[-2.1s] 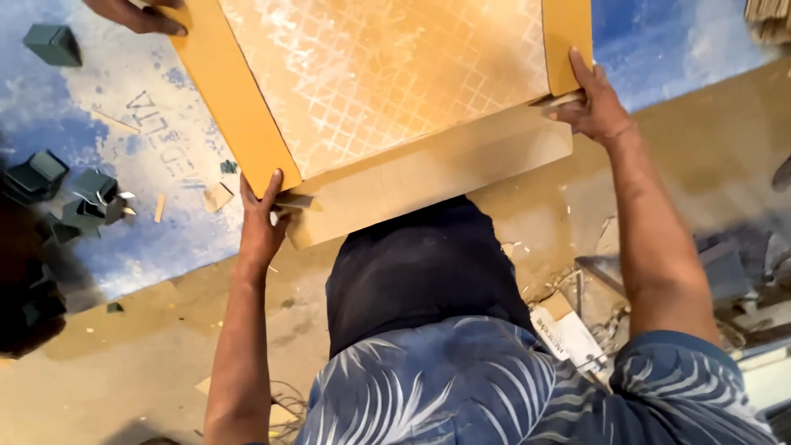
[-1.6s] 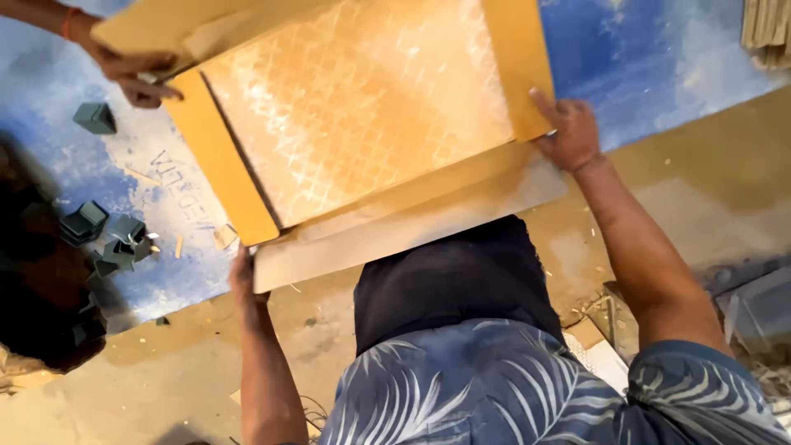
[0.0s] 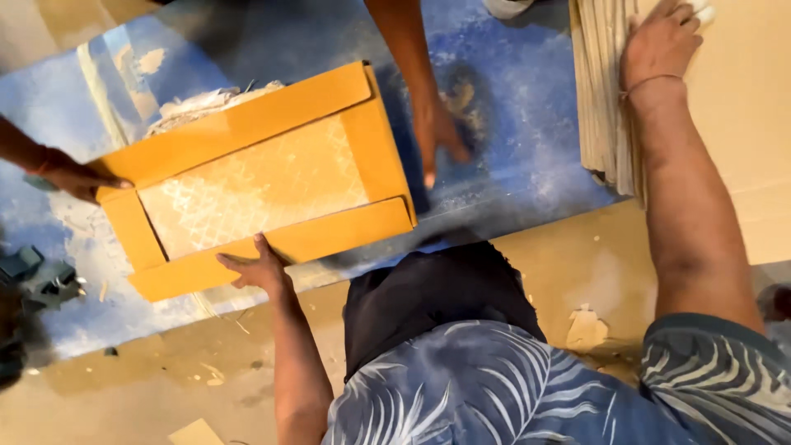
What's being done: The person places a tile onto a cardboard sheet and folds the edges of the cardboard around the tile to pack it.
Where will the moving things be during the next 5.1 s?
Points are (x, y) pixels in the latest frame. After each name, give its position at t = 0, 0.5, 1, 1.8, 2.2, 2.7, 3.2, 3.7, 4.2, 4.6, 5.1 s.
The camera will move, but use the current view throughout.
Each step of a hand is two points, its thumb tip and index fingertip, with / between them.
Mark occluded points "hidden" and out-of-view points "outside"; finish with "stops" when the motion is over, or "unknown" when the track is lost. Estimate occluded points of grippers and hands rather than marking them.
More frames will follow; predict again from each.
yellow-backed cardboard sheet: (257, 185) (244, 182) (209, 108) hidden hidden hidden hidden hidden hidden hidden hidden
yellow-backed cardboard sheet: (735, 111) hidden hidden (345, 132) (368, 147) (383, 178) (378, 148) (361, 118) (338, 159) stops
beige lattice-backed tile: (253, 185) (241, 181) (197, 97) hidden hidden hidden hidden hidden hidden hidden hidden
dark plastic corner protector: hidden hidden hidden hidden hidden hidden hidden hidden (144, 232) (107, 271) (223, 325)
dark plastic corner protector: hidden hidden hidden hidden hidden hidden hidden hidden hidden (113, 272) (230, 321)
left hand: (261, 235)/(217, 256) (259, 227)/(218, 246) (284, 238)/(264, 222) (325, 252)/(311, 200) (326, 261)/(323, 228) (269, 113)/(245, 99) (336, 251)/(324, 213) (214, 259)/(197, 245) (158, 245)/(136, 227) (128, 285)/(86, 270) (214, 340)/(208, 316)

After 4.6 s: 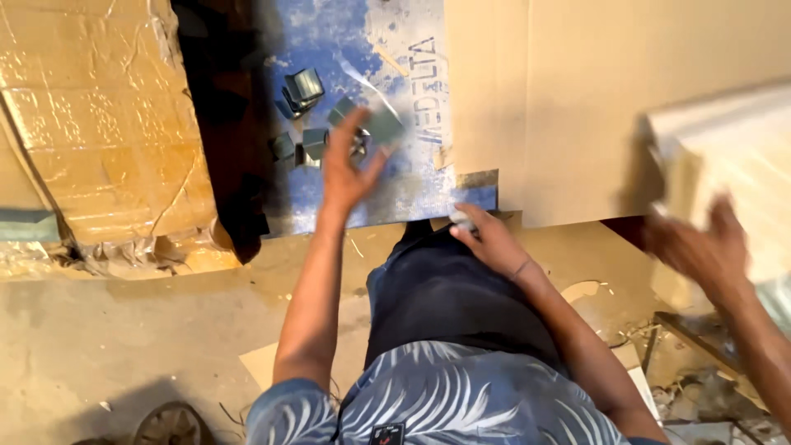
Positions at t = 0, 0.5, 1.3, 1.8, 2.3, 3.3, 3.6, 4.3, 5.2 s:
yellow-backed cardboard sheet: (593, 99) (593, 99) (593, 99) (593, 99) (593, 99) (593, 99) (593, 99) (593, 99) (758, 133)
beige lattice-backed tile: (729, 185) (729, 185) (729, 185) (729, 185) (729, 185) outside outside (741, 122) (693, 115)
dark plastic corner protector: (381, 124) (473, 240) (483, 257) (453, 221) (434, 169) (424, 191) (430, 186) (433, 166) (452, 169)
dark plastic corner protector: (388, 127) (487, 239) (490, 263) (514, 264) (592, 255) (695, 214) (700, 216) (699, 198) (736, 189)
left hand: (384, 151)/(363, 109) (470, 252)/(477, 223) (469, 227)/(481, 230) (446, 205)/(454, 199) (428, 163)/(426, 154) (418, 166)/(417, 160) (423, 162)/(421, 156) (443, 154)/(428, 156) (458, 165)/(432, 164)
right hand: (454, 230)/(456, 207) (474, 237)/(469, 226) (500, 264)/(509, 247) (524, 255)/(522, 245) (599, 262)/(595, 260) (717, 202)/(693, 192) (732, 201)/(705, 188) (713, 185)/(704, 192) (734, 188)/(745, 183)

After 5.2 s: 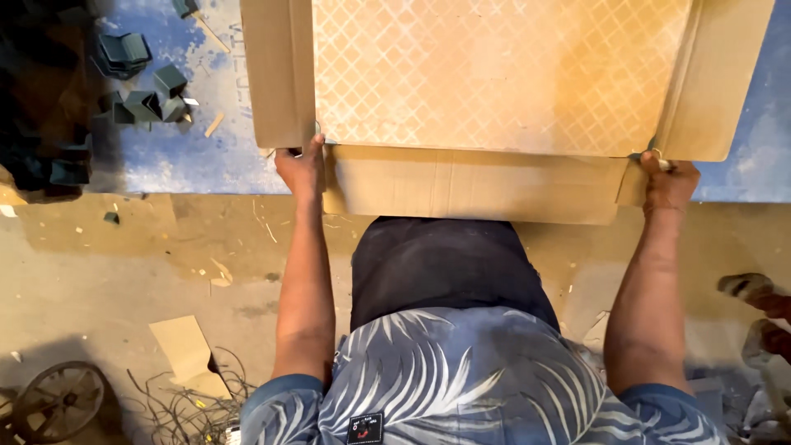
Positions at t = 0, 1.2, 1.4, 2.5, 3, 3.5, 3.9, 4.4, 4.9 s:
yellow-backed cardboard sheet: (494, 74) (503, 82) (477, 77) (481, 70) (480, 49) outside hidden hidden hidden
yellow-backed cardboard sheet: hidden hidden hidden hidden hidden outside (551, 74) (521, 49) (554, 72)
beige lattice-backed tile: (488, 62) (511, 70) (484, 65) (494, 66) (484, 45) outside hidden hidden hidden
left hand: (321, 135)/(298, 136) (321, 160)/(325, 137) (362, 169)/(343, 153) (416, 138)/(366, 136) (400, 124)/(362, 111) (434, 159)/(433, 138) (442, 246)/(456, 234) (434, 174)/(454, 114) (429, 168)/(444, 123)
right hand: (643, 151)/(658, 144) (619, 191)/(646, 150) (610, 174)/(609, 147) unknown

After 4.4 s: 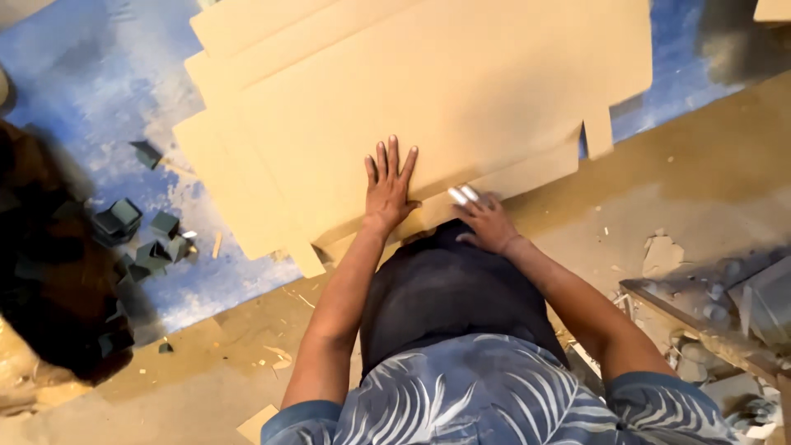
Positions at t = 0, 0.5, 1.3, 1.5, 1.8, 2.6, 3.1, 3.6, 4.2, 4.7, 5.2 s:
yellow-backed cardboard sheet: (420, 99) (436, 126) (445, 156) (441, 123) (451, 86) (445, 78) (311, 175) stops
dark plastic corner protector: hidden hidden hidden hidden (187, 225) (169, 211) (311, 290) (366, 285) (371, 277) (269, 303) (363, 308)
dark plastic corner protector: hidden hidden hidden hidden hidden hidden (87, 275) (87, 275) (115, 271) (155, 358) (340, 333)
left hand: (420, 207)/(414, 148) (413, 203)/(409, 158) (424, 159)/(403, 114) (448, 180)/(425, 130) (436, 187)/(430, 151) (193, 218)/(157, 196) (311, 283)/(316, 265) (274, 274)/(271, 241) (204, 217)/(212, 207) (258, 290)/(266, 265) (366, 273)/(374, 251)
right hand: (461, 232)/(451, 204) (444, 205)/(424, 222) (448, 199)/(433, 220) (459, 179)/(439, 197) (506, 143)/(492, 160) (512, 173)/(500, 177) (324, 291)/(324, 272) (371, 281)/(370, 274) (374, 274)/(372, 269) (274, 298)/(274, 282) (369, 296)/(365, 284)

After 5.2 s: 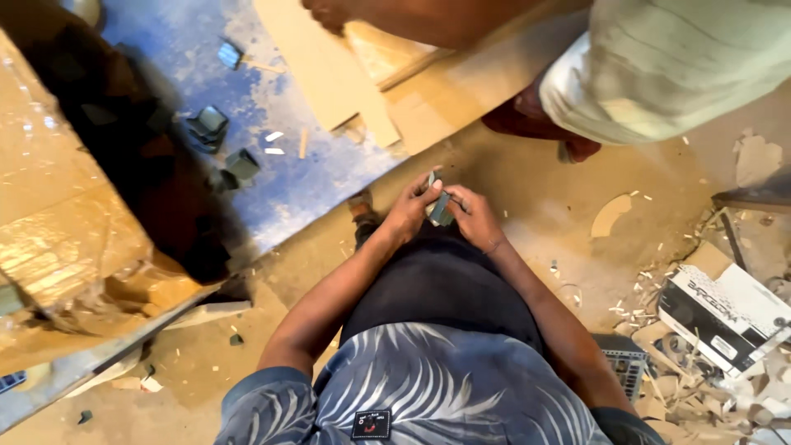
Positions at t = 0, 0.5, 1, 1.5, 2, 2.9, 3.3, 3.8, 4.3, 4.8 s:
yellow-backed cardboard sheet: (402, 87) (402, 87) (402, 87) (402, 87) (402, 87) outside outside outside outside outside
beige lattice-backed tile: (402, 52) (402, 52) (402, 52) (402, 52) outside outside outside outside outside outside
dark plastic corner protector: (441, 210) (540, 219) (605, 159) outside outside outside outside outside hidden hidden
dark plastic corner protector: (430, 185) (423, 124) (460, 73) (447, 93) (420, 122) (418, 106) (425, 92) (428, 89) hidden hidden
left hand: (439, 184)/(444, 169) (387, 120)/(373, 108) (406, 88)/(380, 82) (400, 112)/(380, 107) (376, 144)/(388, 155) (406, 138)/(385, 145) (409, 127)/(361, 155) (409, 131)/(392, 136) (440, 113)/(416, 97) (422, 135)/(401, 105)
right hand: (446, 202)/(441, 190) (542, 205)/(535, 203) (610, 156)/(610, 152) outside outside outside outside outside outside outside

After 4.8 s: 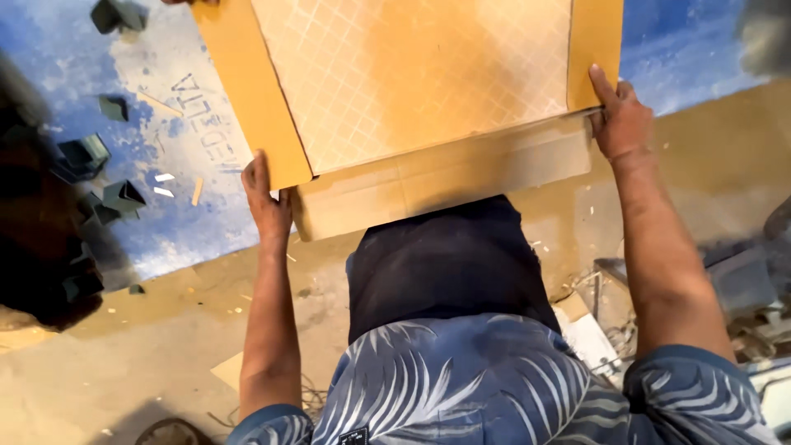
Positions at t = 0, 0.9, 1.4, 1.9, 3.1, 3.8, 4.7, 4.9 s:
yellow-backed cardboard sheet: (420, 68) (367, 81) (373, 113) (363, 20) (363, 20) (363, 20) hidden hidden
yellow-backed cardboard sheet: outside outside outside outside (423, 14) (453, 81) (454, 1) outside
beige lattice-backed tile: (420, 59) (367, 72) (371, 112) (360, 15) hidden hidden hidden hidden
left hand: (285, 185)/(258, 158) (340, 160)/(285, 175) (345, 183)/(301, 199) (339, 146)/(309, 131) (413, 180)/(408, 118) outside (431, 66)/(414, 10) (413, 142)/(403, 101)
right hand: (597, 116)/(594, 71) (671, 1)/outside outside outside (458, 188)/(442, 175) (455, 126)/(450, 126) (475, 54)/(476, 87) (477, 52)/(476, 83)

